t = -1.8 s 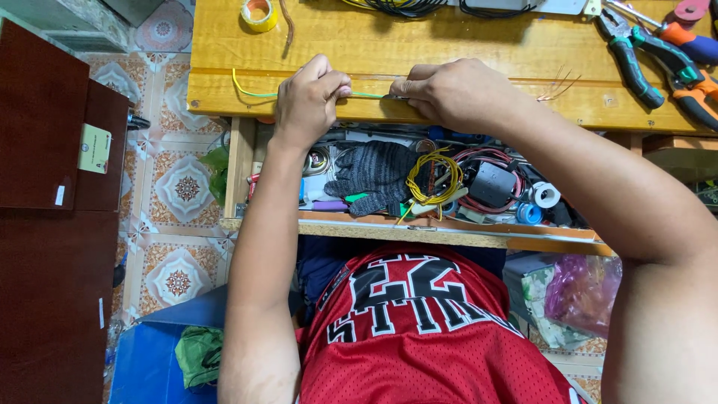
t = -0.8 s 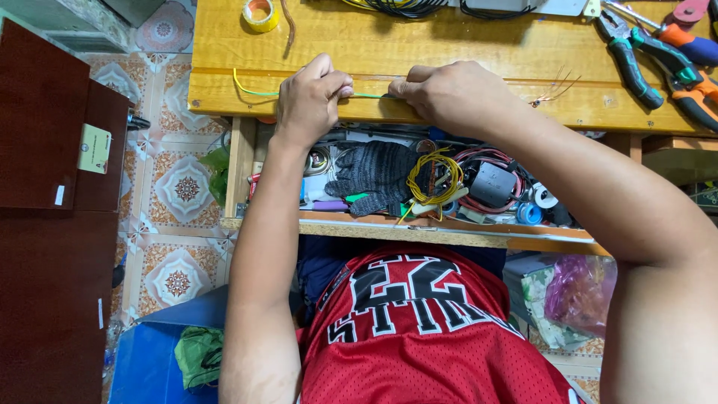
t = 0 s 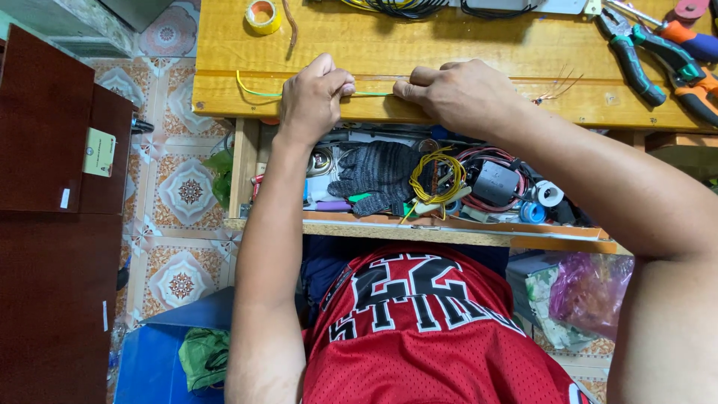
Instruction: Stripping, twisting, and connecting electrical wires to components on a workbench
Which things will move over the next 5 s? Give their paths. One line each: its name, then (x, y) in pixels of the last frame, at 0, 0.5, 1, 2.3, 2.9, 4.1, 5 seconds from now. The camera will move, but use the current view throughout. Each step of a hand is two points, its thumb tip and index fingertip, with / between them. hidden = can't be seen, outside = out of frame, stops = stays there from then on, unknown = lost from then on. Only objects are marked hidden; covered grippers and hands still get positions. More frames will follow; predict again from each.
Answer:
yellow-green wire: (359, 94) (359, 92) (373, 94) (379, 98) (383, 96) (382, 87) (383, 101)
left hand: (346, 82)/(346, 90) (342, 80)/(344, 90) (367, 102)/(364, 86) (360, 89)/(371, 95) (361, 90)/(373, 91) (356, 77)/(366, 89) (377, 96)/(379, 103)
right hand: (420, 106)/(398, 85) (431, 105)/(407, 82) (426, 99)/(417, 93) (427, 101)/(408, 83) (424, 101)/(405, 85) (429, 93)/(411, 78) (437, 101)/(428, 70)

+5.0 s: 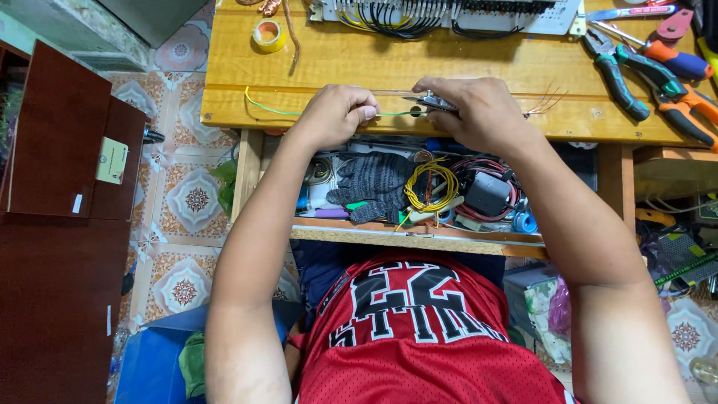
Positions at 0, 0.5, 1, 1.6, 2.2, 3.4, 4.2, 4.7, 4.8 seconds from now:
yellow-green wire: (380, 116) (392, 106) (377, 115) (337, 126) (386, 107) stops
silver utility knife: (438, 103) (454, 101) (449, 109) (463, 92) (433, 111) (426, 123) (426, 123) (441, 99) (433, 94)
left hand: (374, 111)/(376, 117) (382, 103)/(392, 114) (396, 111)/(397, 108) (406, 106)/(396, 118) (378, 105)/(375, 109) (364, 108)/(379, 113) (367, 102)/(380, 113) (371, 99)/(377, 109) (372, 98)/(377, 108)
right hand: (430, 115)/(421, 87) (436, 101)/(440, 95) (432, 117)/(441, 111) (448, 104)/(457, 102) (436, 121)/(434, 106) (432, 133)/(414, 99) (435, 128)/(420, 107) (427, 114)/(421, 83) (428, 107)/(420, 83)

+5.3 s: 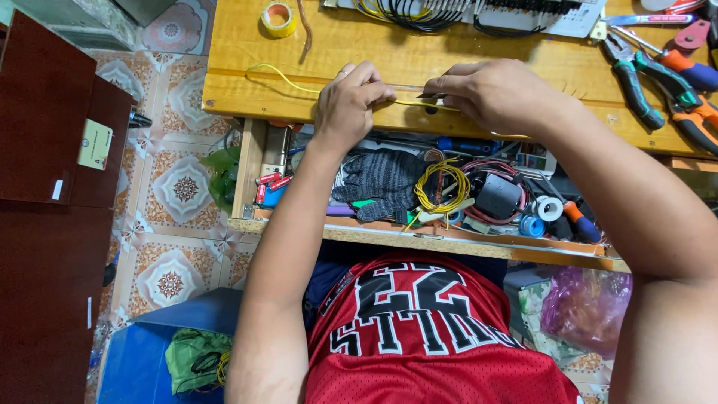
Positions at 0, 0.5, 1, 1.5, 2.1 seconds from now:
right hand: (447, 101)/(427, 87) (437, 106)/(411, 90) (437, 111)/(412, 92) (441, 109)/(419, 92) (455, 110)/(441, 103)

